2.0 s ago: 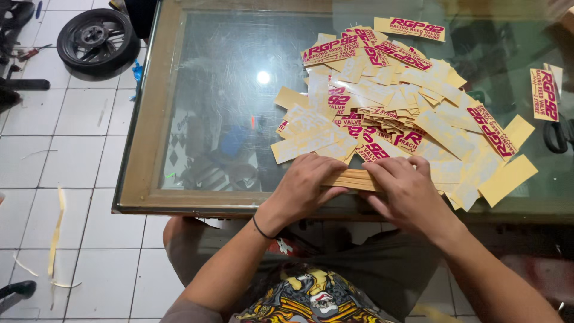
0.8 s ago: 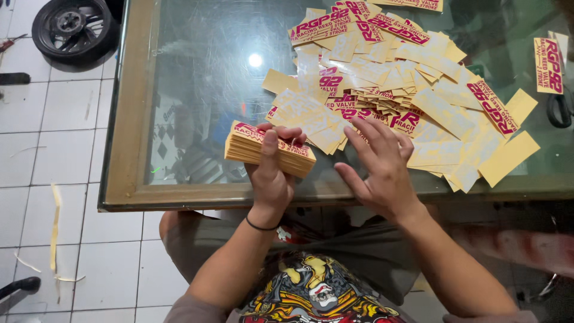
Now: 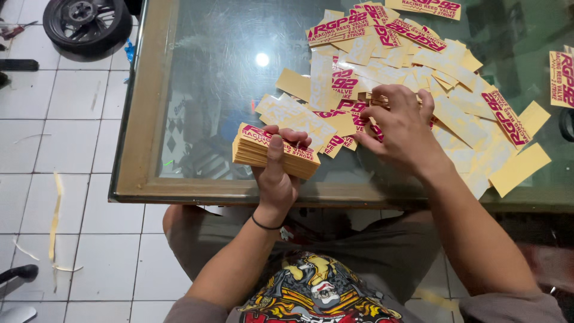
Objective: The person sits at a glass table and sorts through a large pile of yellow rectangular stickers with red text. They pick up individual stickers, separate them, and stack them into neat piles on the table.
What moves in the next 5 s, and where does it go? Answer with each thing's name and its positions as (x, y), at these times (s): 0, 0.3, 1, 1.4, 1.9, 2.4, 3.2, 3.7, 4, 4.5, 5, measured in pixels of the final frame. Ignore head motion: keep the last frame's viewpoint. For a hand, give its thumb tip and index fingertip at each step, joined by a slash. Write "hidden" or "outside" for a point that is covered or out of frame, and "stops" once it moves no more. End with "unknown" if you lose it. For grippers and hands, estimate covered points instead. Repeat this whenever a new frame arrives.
stack of yellow stickers: (275, 153) (278, 152) (297, 151) (297, 152) (299, 154) (304, 162) (298, 153) stops
yellow sticker with red text: hidden hidden (404, 81) (403, 89) (393, 102) (319, 152) (307, 145) (307, 150) (308, 150) (310, 153) hidden
yellow sticker with red text: hidden hidden (374, 108) (374, 108) (374, 108) (374, 108) (374, 108) (370, 106) (360, 100) (358, 98) (321, 155)
left hand: (275, 143)/(275, 134) (278, 143)/(277, 134) (302, 138)/(302, 131) (302, 141)/(303, 134) (305, 147)/(308, 135) (318, 157)/(330, 140) (305, 148)/(306, 131) (304, 144)/(303, 125) (305, 145)/(307, 127) (306, 148)/(312, 130) (311, 148)/(327, 132)
right hand: (356, 140)/(366, 123) (357, 142)/(366, 125) (427, 105)/(420, 108) (434, 105)/(427, 102) (427, 115)/(422, 118) (344, 164)/(344, 176) (380, 133)/(382, 102) (364, 126)/(371, 99) (364, 100)/(371, 100) (363, 90)/(369, 102) (333, 146)/(341, 162)

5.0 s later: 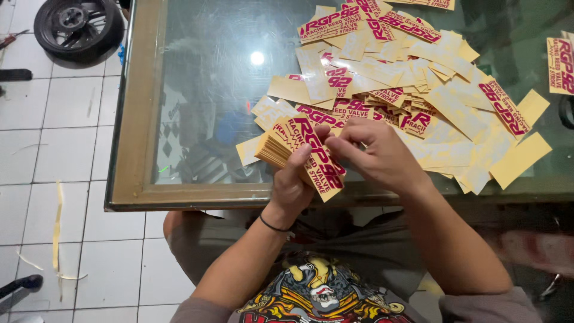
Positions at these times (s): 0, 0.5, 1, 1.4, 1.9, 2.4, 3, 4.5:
stack of yellow stickers: (294, 156) (296, 156) (297, 153) (315, 158) (318, 160) (315, 159) (307, 158) (312, 168)
yellow sticker with red text: (316, 158) (313, 154) (317, 153) (332, 157) (334, 158) hidden hidden hidden
yellow sticker with red text: (374, 141) (377, 143) (423, 121) (383, 122) (363, 127) (332, 154) (319, 153) (323, 162)
yellow sticker with red text: (352, 110) (352, 110) (352, 110) (352, 110) (352, 110) (352, 110) (354, 112) (368, 117)
left hand: (307, 149)/(322, 132) (304, 144)/(317, 131) (306, 146)/(311, 132) (329, 152)/(339, 135) (333, 156)/(336, 137) (331, 155)/(336, 138) (318, 151)/(328, 138) (328, 166)/(336, 142)
right hand: (329, 146)/(338, 162) (372, 161)/(388, 146) (444, 129)/(437, 139) (406, 135)/(401, 145) (382, 137)/(384, 151) (350, 162)/(359, 177) (352, 133)/(363, 114) (394, 130)/(393, 129)

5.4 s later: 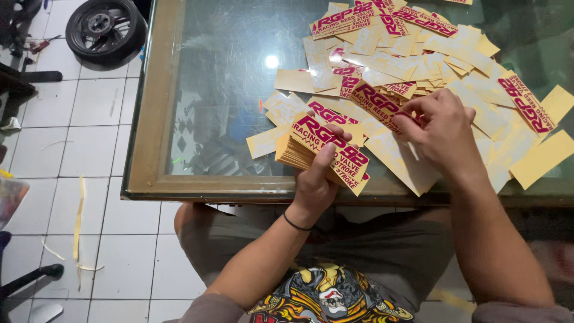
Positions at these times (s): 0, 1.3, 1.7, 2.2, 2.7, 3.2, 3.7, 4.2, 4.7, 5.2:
yellow sticker with red text: (384, 108) (329, 151) stops
yellow sticker with red text: hidden hidden hidden hidden hidden hidden (366, 122) (386, 110) (386, 113) (360, 129)
left hand: (332, 151)/(334, 134) (329, 147)/(336, 136) (331, 148)/(334, 132) (331, 149)/(337, 136) (332, 150)/(334, 136) (331, 150)/(336, 137) (329, 149)/(335, 136) (330, 151)/(339, 138) (333, 153)/(339, 139) (341, 159)/(320, 123)
right hand: (398, 124)/(403, 120) (392, 108)/(404, 87) (392, 110)/(406, 93) (397, 97)/(408, 96) (406, 96)/(409, 92) (421, 88)/(434, 95) (380, 155)/(388, 134) (406, 129)/(400, 134) (412, 127)/(407, 146) (380, 149)/(367, 145)

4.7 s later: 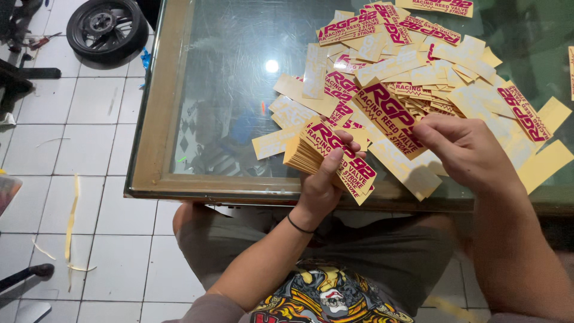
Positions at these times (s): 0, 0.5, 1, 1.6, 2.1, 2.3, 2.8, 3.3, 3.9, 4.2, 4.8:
stack of yellow stickers: (327, 163) (329, 162) (309, 161) (307, 157) (306, 157) (306, 158) stops
yellow sticker with red text: (392, 118) (366, 133) (319, 156) (315, 153) (316, 152) (315, 153) (316, 154) (317, 153) hidden hidden hidden
yellow sticker with red text: (342, 88) (342, 88) (342, 88) (342, 88) (342, 88) (342, 88) (341, 96) (372, 93) (325, 138) (319, 155) (314, 153)
left hand: (340, 155)/(346, 142) (348, 162)/(327, 126) (319, 152)/(324, 138) (315, 147)/(319, 139) (314, 144)/(319, 132) (314, 144)/(319, 134) (316, 149)/(321, 138) (318, 150)/(323, 140) (323, 157)/(319, 140) (320, 158)/(326, 141) (317, 155)/(322, 145)
right hand: (418, 133)/(412, 150) (386, 152)/(373, 148) (358, 139)/(365, 145) (335, 129)/(353, 118) (335, 130)/(352, 119) (334, 131)/(351, 119) (363, 110)/(367, 97) (411, 96)/(404, 92) (368, 148)/(363, 139) (355, 166)/(350, 153) (339, 124)/(347, 110)

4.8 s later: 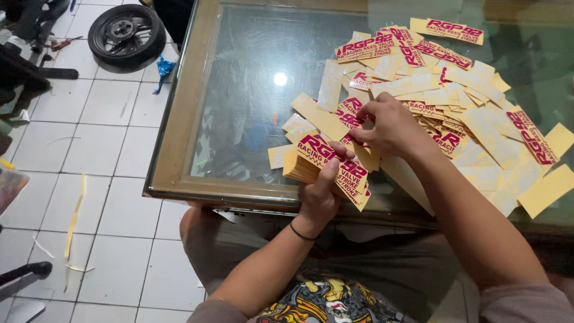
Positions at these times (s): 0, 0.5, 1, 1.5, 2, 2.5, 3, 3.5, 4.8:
yellow sticker with red text: (350, 121) (347, 122) (346, 122) (347, 109) (382, 107) (384, 117) (344, 159) (336, 160) (330, 158)
left hand: (334, 165)/(339, 156) (337, 164)/(343, 155) (337, 165)/(343, 156) (336, 165)/(341, 154) (339, 165)/(344, 155) (339, 166)/(344, 154) (334, 166)/(338, 148) (332, 165)/(328, 151) (324, 164)/(331, 153)
right hand: (353, 137)/(360, 124) (348, 144)/(357, 120) (347, 144)/(360, 123) (356, 139)/(367, 130) (416, 121)/(413, 142) (425, 133)/(414, 151) (369, 178)/(357, 161) (375, 164)/(383, 144) (366, 201)/(372, 169)

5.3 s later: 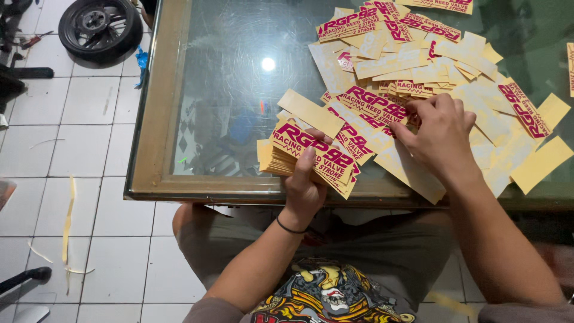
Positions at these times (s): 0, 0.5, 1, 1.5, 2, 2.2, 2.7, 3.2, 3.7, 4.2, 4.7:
stack of yellow stickers: (306, 161) (307, 162) (310, 162) (308, 164) (289, 159) (287, 159) (288, 158) (290, 159) (292, 160) (296, 161) (279, 157)
yellow sticker with red text: (377, 108) (380, 98) (393, 85) (315, 153) (288, 150) (288, 150) (290, 152) (294, 152) (297, 151) (299, 155) hidden
yellow sticker with red text: hidden hidden hidden hidden hidden (359, 182) (405, 145) (412, 136) (423, 124) (417, 123) (293, 147)
left hand: (313, 155)/(316, 140) (314, 155)/(319, 141) (319, 155)/(325, 138) (316, 157)/(322, 136) (289, 149)/(293, 142) (288, 149)/(293, 141) (288, 149)/(298, 142) (292, 150)/(299, 142) (293, 151)/(301, 141) (306, 155)/(309, 142) (290, 147)/(297, 135)
right hand: (391, 129)/(407, 116) (412, 115)/(409, 121) (425, 113)/(412, 117) (341, 169)/(348, 184) (355, 195)/(355, 165) (364, 210)/(368, 191) (448, 148)/(442, 155) (436, 154)/(445, 134) (468, 132)/(464, 125) (467, 134)/(467, 129) (323, 153)/(326, 140)

